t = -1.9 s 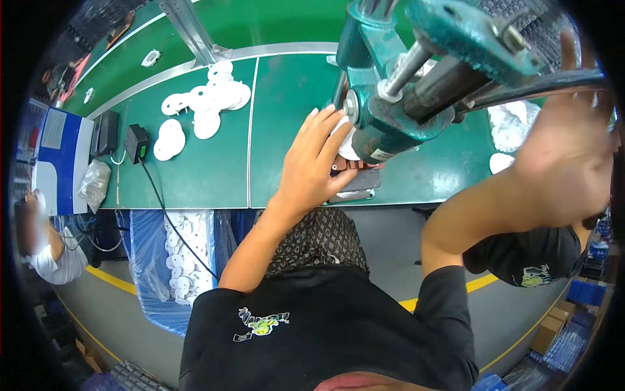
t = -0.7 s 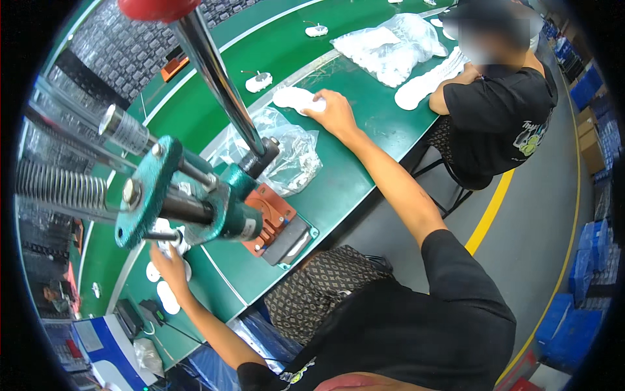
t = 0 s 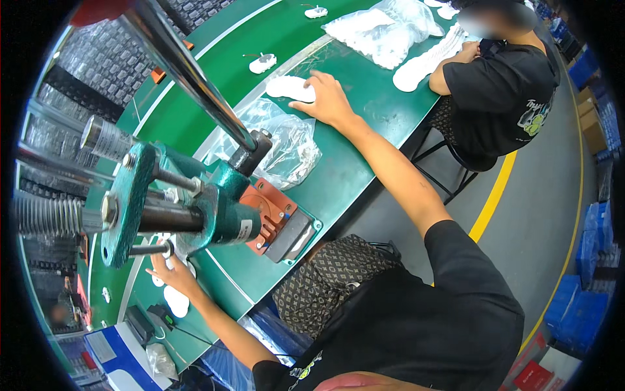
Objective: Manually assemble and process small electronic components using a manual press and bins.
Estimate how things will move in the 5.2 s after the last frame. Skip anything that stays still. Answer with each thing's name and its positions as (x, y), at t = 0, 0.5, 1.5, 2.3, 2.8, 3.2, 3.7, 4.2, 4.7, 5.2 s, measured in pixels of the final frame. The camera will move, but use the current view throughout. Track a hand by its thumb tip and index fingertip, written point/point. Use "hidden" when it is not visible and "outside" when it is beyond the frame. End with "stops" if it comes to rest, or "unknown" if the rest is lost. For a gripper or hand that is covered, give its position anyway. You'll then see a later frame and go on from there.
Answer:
green manual lever press: (215, 210) (215, 210) (215, 210) (215, 210) (215, 210) (213, 220) (212, 235) (224, 210) stops
white plastic disc: hidden (178, 256) (249, 269) (255, 263) (272, 227) (264, 209) (266, 200) (313, 261) (336, 100) (309, 93)
left hand: (167, 250)/(159, 245) (169, 252)/(160, 243) (263, 281)/(239, 266) (266, 279)/(251, 266) (295, 243)/(276, 234) (286, 210)/(253, 199) (292, 215)/(265, 196) (319, 272)/(308, 256) (206, 268)/(188, 268) (190, 268)/(178, 262)
right hand: (295, 97)/(309, 85) (283, 159)/(284, 152) (284, 280)/(277, 276) (257, 279)/(252, 271) (335, 267)/(327, 258) unknown

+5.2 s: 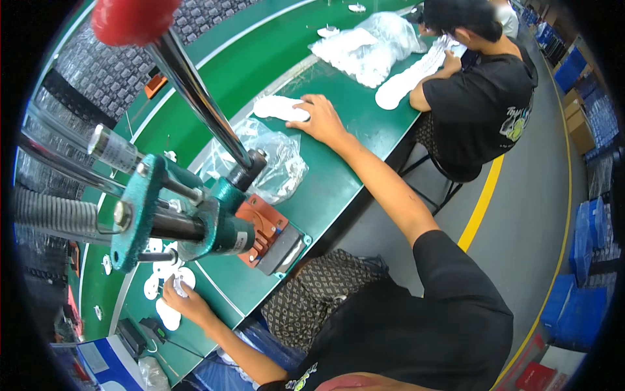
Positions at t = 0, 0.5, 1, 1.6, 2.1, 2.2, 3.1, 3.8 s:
green manual lever press: (215, 225) (215, 225) (215, 225) (211, 218) (150, 206) (149, 208) (155, 214) (155, 214)
clear bag of metal pins: (266, 161) (266, 161) (266, 161) (266, 161) (266, 161) (266, 161) (248, 144) (255, 153)
white plastic disc: (184, 281) (189, 276) (185, 266) (180, 272) stops
left hand: (181, 282)/(169, 276) (198, 276)/(173, 275) (190, 274)/(171, 270) (304, 265)/(244, 249) (219, 244)/(198, 238) (222, 258)/(199, 247) (233, 176)/(252, 156) (234, 176)/(242, 165)
right hand: (291, 125)/(297, 107) (272, 184)/(269, 174) (269, 173)/(271, 165) (271, 229)/(263, 215) (215, 218)/(210, 205) (246, 208)/(241, 201) (260, 182)/(242, 148) (248, 175)/(249, 151)

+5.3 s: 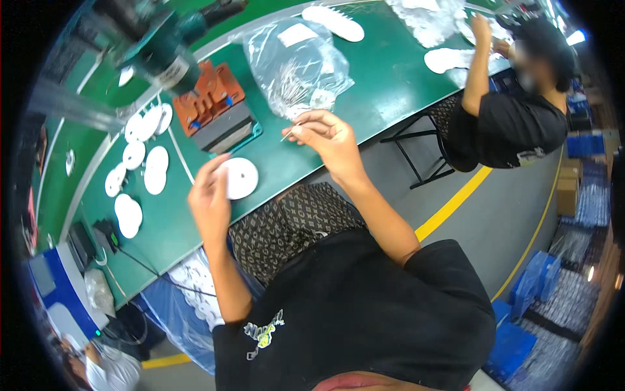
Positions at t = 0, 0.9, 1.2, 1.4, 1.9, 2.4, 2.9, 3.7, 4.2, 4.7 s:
green manual lever press: (171, 64) (171, 64) (171, 64) (171, 64) (171, 64) (173, 57) (187, 63) (170, 61) stops
white plastic disc: (237, 178) (244, 175) (245, 175) (229, 152) (211, 78) (198, 91) (195, 92) (281, 157) (362, 35) (359, 34)
white plastic disc: (157, 161) (157, 161) (157, 161) (157, 161) (157, 161) (157, 161) (157, 161) (157, 161) (151, 171) (151, 181)
small metal pin: (289, 134) (254, 169) hidden hidden hidden hidden hidden hidden hidden hidden
left hand: (218, 168)/(218, 157) (226, 165)/(219, 155) (261, 186)/(246, 163) (245, 162)/(230, 138) (228, 104)/(202, 80) (213, 109)/(187, 92) (201, 106)/(187, 92) (262, 182)/(250, 166) (157, 163)/(150, 156) (139, 176)/(135, 167)
right hand: (295, 130)/(293, 119) (266, 176)/(261, 163) (288, 157)/(277, 146) (293, 155)/(282, 149) (280, 147)/(270, 142) unknown

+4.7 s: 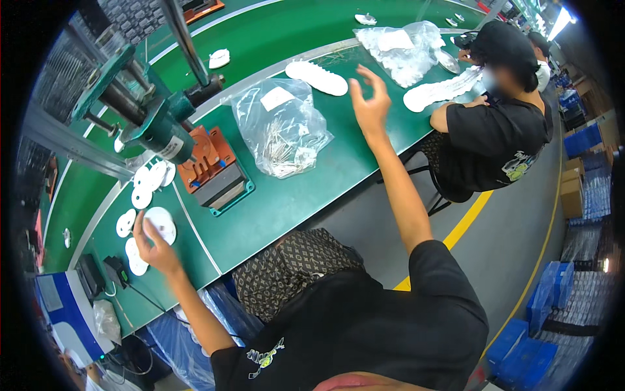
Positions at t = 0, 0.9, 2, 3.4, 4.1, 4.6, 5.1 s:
green manual lever press: (164, 132) (164, 132) (164, 132) (150, 151) (169, 133) stops
white plastic disc: (159, 227) (229, 228) (238, 222) (213, 141) (261, 235) (360, 92) (344, 88)
left hand: (148, 221)/(144, 213) (238, 242)/(233, 229) (250, 237)/(233, 218) (224, 160)/(207, 140) (259, 237)/(261, 229) (188, 229)/(165, 216) (164, 235)/(161, 230)
right hand: (347, 90)/(353, 80) (302, 152)/(297, 150) (247, 238)/(244, 227) (336, 251)/(326, 242) (268, 247)/(267, 230) (352, 110)/(364, 87) (341, 100)/(350, 83)

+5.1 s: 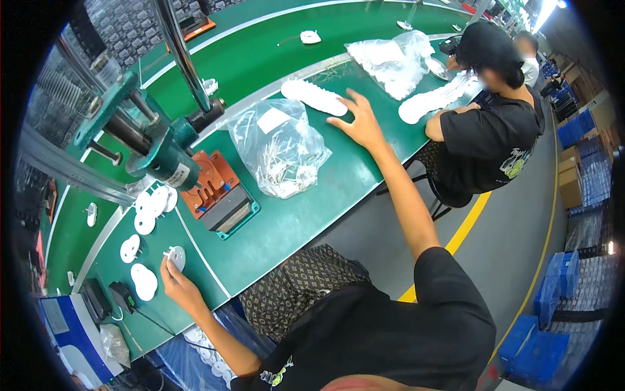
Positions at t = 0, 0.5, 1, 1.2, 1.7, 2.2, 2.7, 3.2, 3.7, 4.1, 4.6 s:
green manual lever press: (168, 158) (168, 158) (168, 158) (168, 158) (168, 158) (168, 158) (168, 158) (168, 158) (174, 150) (179, 165) (173, 161)
white plastic disc: (176, 259) (232, 251) (235, 244) (238, 246) (247, 248) (247, 248) (242, 245) (202, 183) (207, 171) (201, 171) (227, 237)
small metal pin: hidden hidden hidden (291, 159) (272, 230) (269, 241) hidden hidden hidden hidden hidden
left hand: (169, 261)/(166, 255) (217, 243)/(209, 234) (255, 252)/(223, 232) (255, 254)/(228, 231) (261, 259)/(241, 231) (261, 259)/(241, 231) (259, 255)/(244, 234) (220, 206)/(203, 185) (223, 183)/(197, 167) (211, 188)/(187, 168) (224, 237)/(223, 226)
right hand: (336, 118)/(343, 99) (283, 159)/(287, 153) (284, 159)/(291, 151) (290, 162)/(292, 155) (277, 227)/(272, 217) (271, 242)/(266, 225) (281, 248)/(281, 226) (282, 235)/(281, 232) outside (353, 250)/(315, 260) (256, 246)/(256, 231)

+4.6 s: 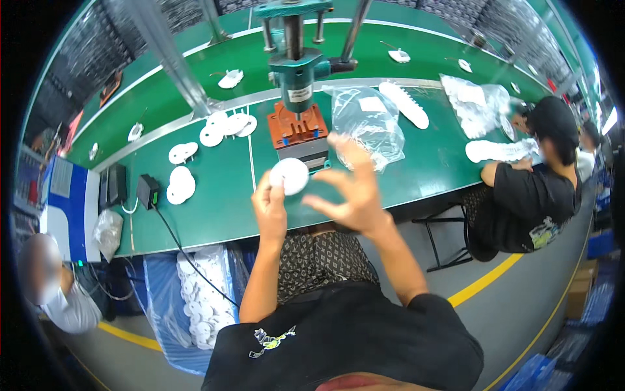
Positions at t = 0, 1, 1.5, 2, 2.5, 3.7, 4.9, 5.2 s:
green manual lever press: (297, 80) (297, 80) (297, 80) (297, 80) (297, 80) (297, 80) (288, 81) (282, 85)
white plastic disc: (289, 177) (417, 120) stops
white plastic disc: (234, 124) (231, 132) (220, 129) (276, 190) (283, 195) (301, 127) (295, 118) (306, 117)
left hand: (286, 176)/(287, 169) (231, 137)/(231, 129) (217, 130)/(213, 122) (280, 191)/(272, 168) (294, 206)/(284, 181) (296, 144)/(299, 128) (302, 139)/(290, 108) (306, 138)/(299, 104)
right hand: (318, 190)/(328, 174) (407, 130)/(416, 119) (363, 146)/(363, 140) (363, 141)/(369, 138) (307, 189)/(303, 183) (325, 208)/(322, 203) (430, 23)/(428, 3) (437, 199)/(440, 174)

